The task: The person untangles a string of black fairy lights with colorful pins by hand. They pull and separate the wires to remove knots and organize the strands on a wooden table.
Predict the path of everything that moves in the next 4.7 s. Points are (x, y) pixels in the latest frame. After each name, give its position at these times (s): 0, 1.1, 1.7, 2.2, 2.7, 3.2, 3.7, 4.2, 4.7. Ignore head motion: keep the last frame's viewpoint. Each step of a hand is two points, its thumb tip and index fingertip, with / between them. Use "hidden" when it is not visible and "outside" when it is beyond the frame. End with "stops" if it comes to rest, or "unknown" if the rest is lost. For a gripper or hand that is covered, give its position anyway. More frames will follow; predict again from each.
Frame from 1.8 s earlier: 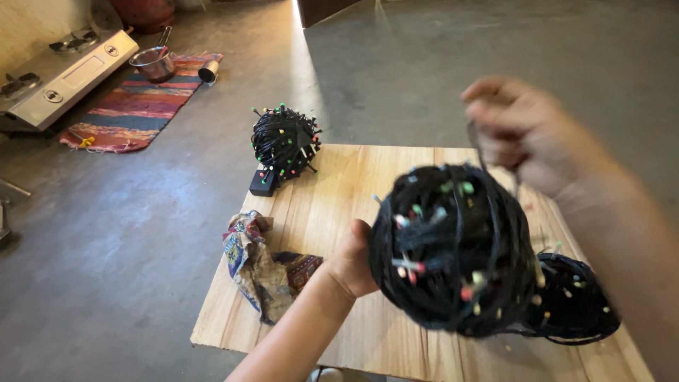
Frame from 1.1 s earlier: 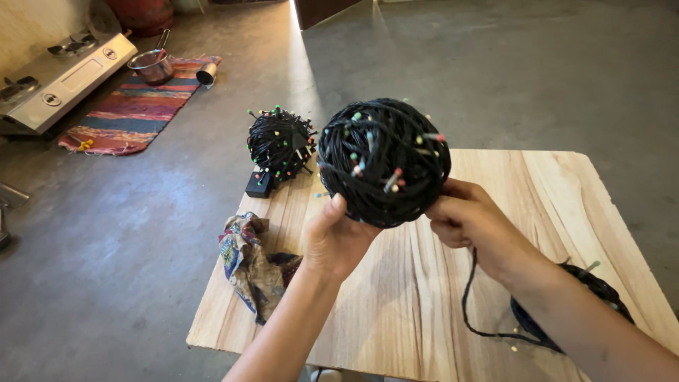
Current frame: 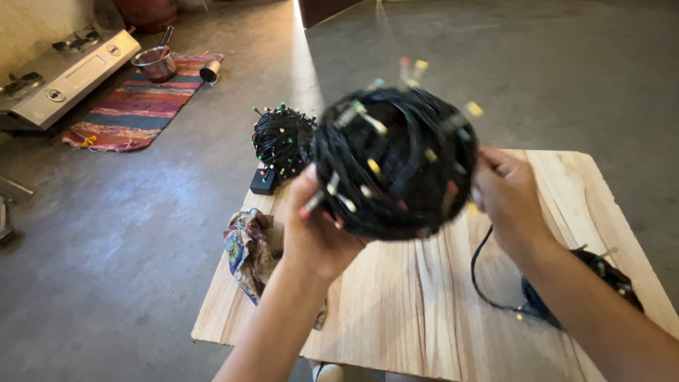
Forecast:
large ball of black fairy lights: (395, 163) (414, 233) (407, 227) (383, 221) (381, 218) (357, 230) (335, 177) (348, 144) (417, 253)
left hand: (313, 176)/(352, 166) (406, 255)/(392, 187) (421, 248)/(413, 156) (350, 234)/(386, 205) (373, 270)/(402, 187) (337, 248)/(339, 181) (323, 214)/(293, 153) (275, 172)/(321, 152) (357, 247)/(387, 205)
right hand: (477, 152)/(460, 151) (424, 221)/(427, 205) (419, 190)/(426, 200) (430, 185)/(428, 190) (410, 194)/(409, 204) (423, 199)/(425, 205) (394, 211)/(391, 240) (383, 246)/(382, 229) (442, 198)/(436, 188)

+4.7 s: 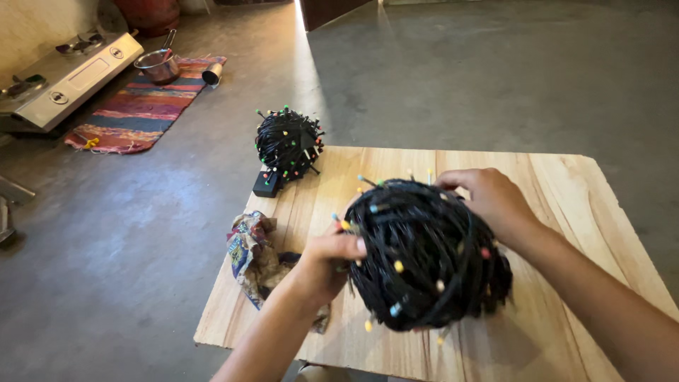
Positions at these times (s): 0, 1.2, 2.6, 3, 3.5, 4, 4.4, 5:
large ball of black fairy lights: (419, 255) (383, 167) (404, 200) (338, 177) (386, 186) (370, 184) (309, 158) (382, 195)
small ball of black fairy lights: (490, 280) (490, 280) (490, 280) (490, 280) (490, 280) (507, 266) (546, 223) (533, 197)
left hand: (360, 250)/(389, 207) (322, 177)/(376, 149) (406, 208)/(358, 167) (297, 172)/(317, 159) (311, 178)/(351, 166) (363, 189)/(322, 153) (264, 157)/(286, 139) (337, 180)/(343, 157)
right hand: (444, 199)/(437, 190) (451, 198)/(466, 220) (465, 124)/(467, 136) (377, 221)/(365, 230) (425, 231)/(421, 228) (460, 125)/(437, 123) (352, 242)/(349, 264) (457, 134)/(478, 152)

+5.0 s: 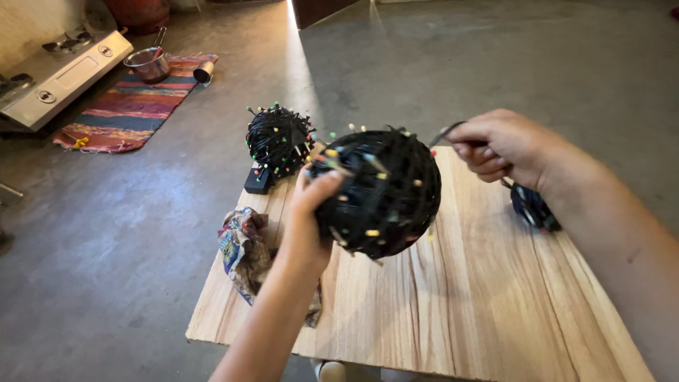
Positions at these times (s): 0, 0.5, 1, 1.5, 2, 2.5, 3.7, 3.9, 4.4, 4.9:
large ball of black fairy lights: (376, 193) (340, 165) (397, 200) (335, 181) (354, 173) (375, 209) (376, 233) (386, 226) (347, 179) (378, 264)
left hand: (330, 178)/(336, 155) (287, 171)/(322, 157) (334, 175)/(363, 169) (301, 177)/(303, 165) (295, 175)/(354, 160) (391, 216)/(351, 169) (397, 244)/(387, 182) (409, 230)/(389, 177) (315, 150)/(318, 151) (360, 247)/(384, 203)
right hand: (450, 133)/(470, 152) (343, 249)/(353, 278) (447, 155)/(455, 177) (363, 241)/(367, 268) (416, 212)/(428, 228) (443, 152)/(455, 184) (401, 180)/(410, 191) (405, 178)/(425, 188) (376, 280)/(386, 295) (418, 223)/(419, 221)

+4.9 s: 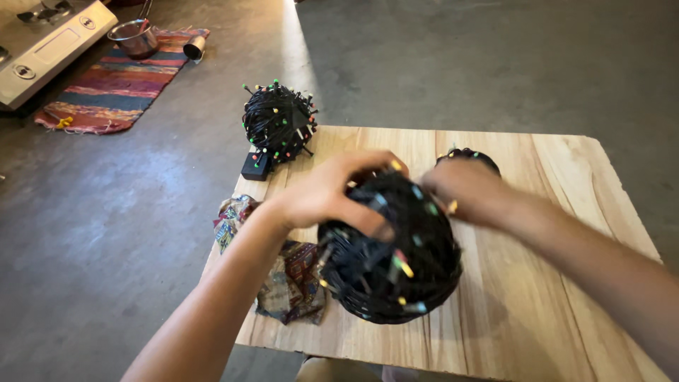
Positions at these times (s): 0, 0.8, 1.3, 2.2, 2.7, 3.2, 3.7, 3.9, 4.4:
large ball of black fairy lights: (389, 248) (367, 190) (381, 202) (360, 174) (350, 179) (385, 188) (375, 170) (356, 163) (387, 185)
small ball of black fairy lights: (468, 172) (468, 172) (492, 368) (494, 272) (494, 272) (494, 272) (494, 272) (494, 272) (472, 254)
left hand: (375, 232)/(399, 185) (364, 174)/(338, 145) outside/(540, 367) (384, 198)/(383, 132) (344, 187)/(328, 130) (375, 145)/(357, 121) (410, 182)/(377, 120) (381, 136)/(336, 122) (358, 156)/(364, 170)
right hand: (429, 207)/(430, 204) (404, 231)/(414, 236) (436, 215)/(432, 210) (445, 159)/(447, 168) (408, 203)/(414, 206) (430, 186)/(440, 174) (427, 196)/(427, 172) (417, 223)/(420, 184) (454, 219)/(449, 211)

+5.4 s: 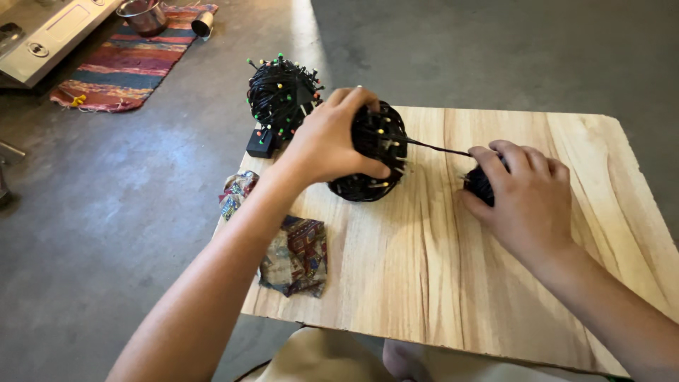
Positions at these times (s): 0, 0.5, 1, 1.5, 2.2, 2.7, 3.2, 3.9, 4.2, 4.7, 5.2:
large ball of black fairy lights: (362, 152) (406, 177) (409, 180) (389, 175) (419, 185) (412, 176) (426, 182) (424, 185) (422, 184) (402, 170) (407, 188)
small ball of black fairy lights: (492, 183) (522, 170) (497, 175) (533, 185) (548, 190) (558, 182) (549, 172) (513, 157) (513, 157) (513, 157) (539, 170)
left hand: (386, 172)/(375, 104) (383, 168)/(375, 134) (438, 219)/(446, 128) (388, 158)/(369, 122) (453, 210)/(450, 85) (429, 208)/(437, 127) (424, 211)/(386, 138) (411, 222)/(380, 136) (459, 240)/(499, 96) (421, 178)/(407, 120) (374, 191)/(380, 143)
right hand: (465, 196)/(476, 154) (483, 183)/(474, 141) (469, 153)/(470, 151) (460, 195)/(456, 155) (461, 220)/(476, 189) (483, 194)/(486, 174) (500, 183)/(514, 162) (501, 151)/(493, 163) (490, 173)/(487, 187) (458, 193)/(456, 176) (480, 203)/(488, 197)

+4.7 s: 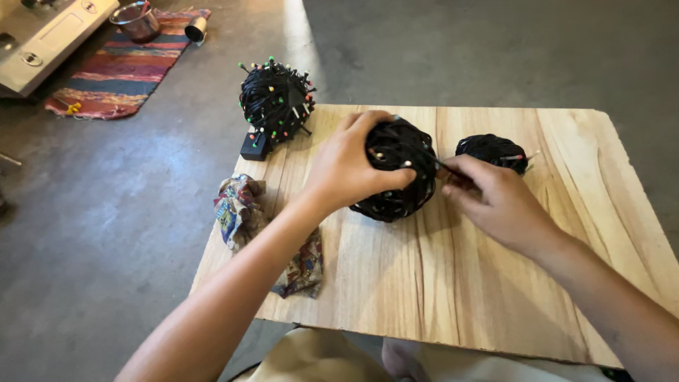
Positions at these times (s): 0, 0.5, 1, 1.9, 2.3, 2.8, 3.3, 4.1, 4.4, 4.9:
large ball of black fairy lights: (388, 170) (395, 187) (391, 179) (390, 191) (396, 188) (390, 173) (406, 185) (377, 173) (373, 173) (366, 174)
small ball of black fairy lights: (491, 159) (517, 163) (502, 166) (496, 173) (517, 178) (506, 178) (506, 169) (493, 175) (519, 171) (511, 173)
left hand: (406, 176)/(390, 121) (361, 190)/(367, 144) (399, 219)/(451, 151) (363, 237)/(369, 115) (408, 229)/(435, 163) (391, 177)/(359, 130) (398, 245)/(404, 109) (377, 173)/(359, 126) (362, 175)/(346, 130) (359, 177)/(338, 136)
right hand: (444, 190)/(441, 173) (466, 199)/(474, 193) (461, 208)/(457, 197) (454, 201)/(453, 186) (453, 205)/(462, 200) (455, 183)/(455, 182) (462, 179)/(467, 179) (463, 200)/(485, 153) (491, 198)/(507, 147) (505, 212)/(478, 139)

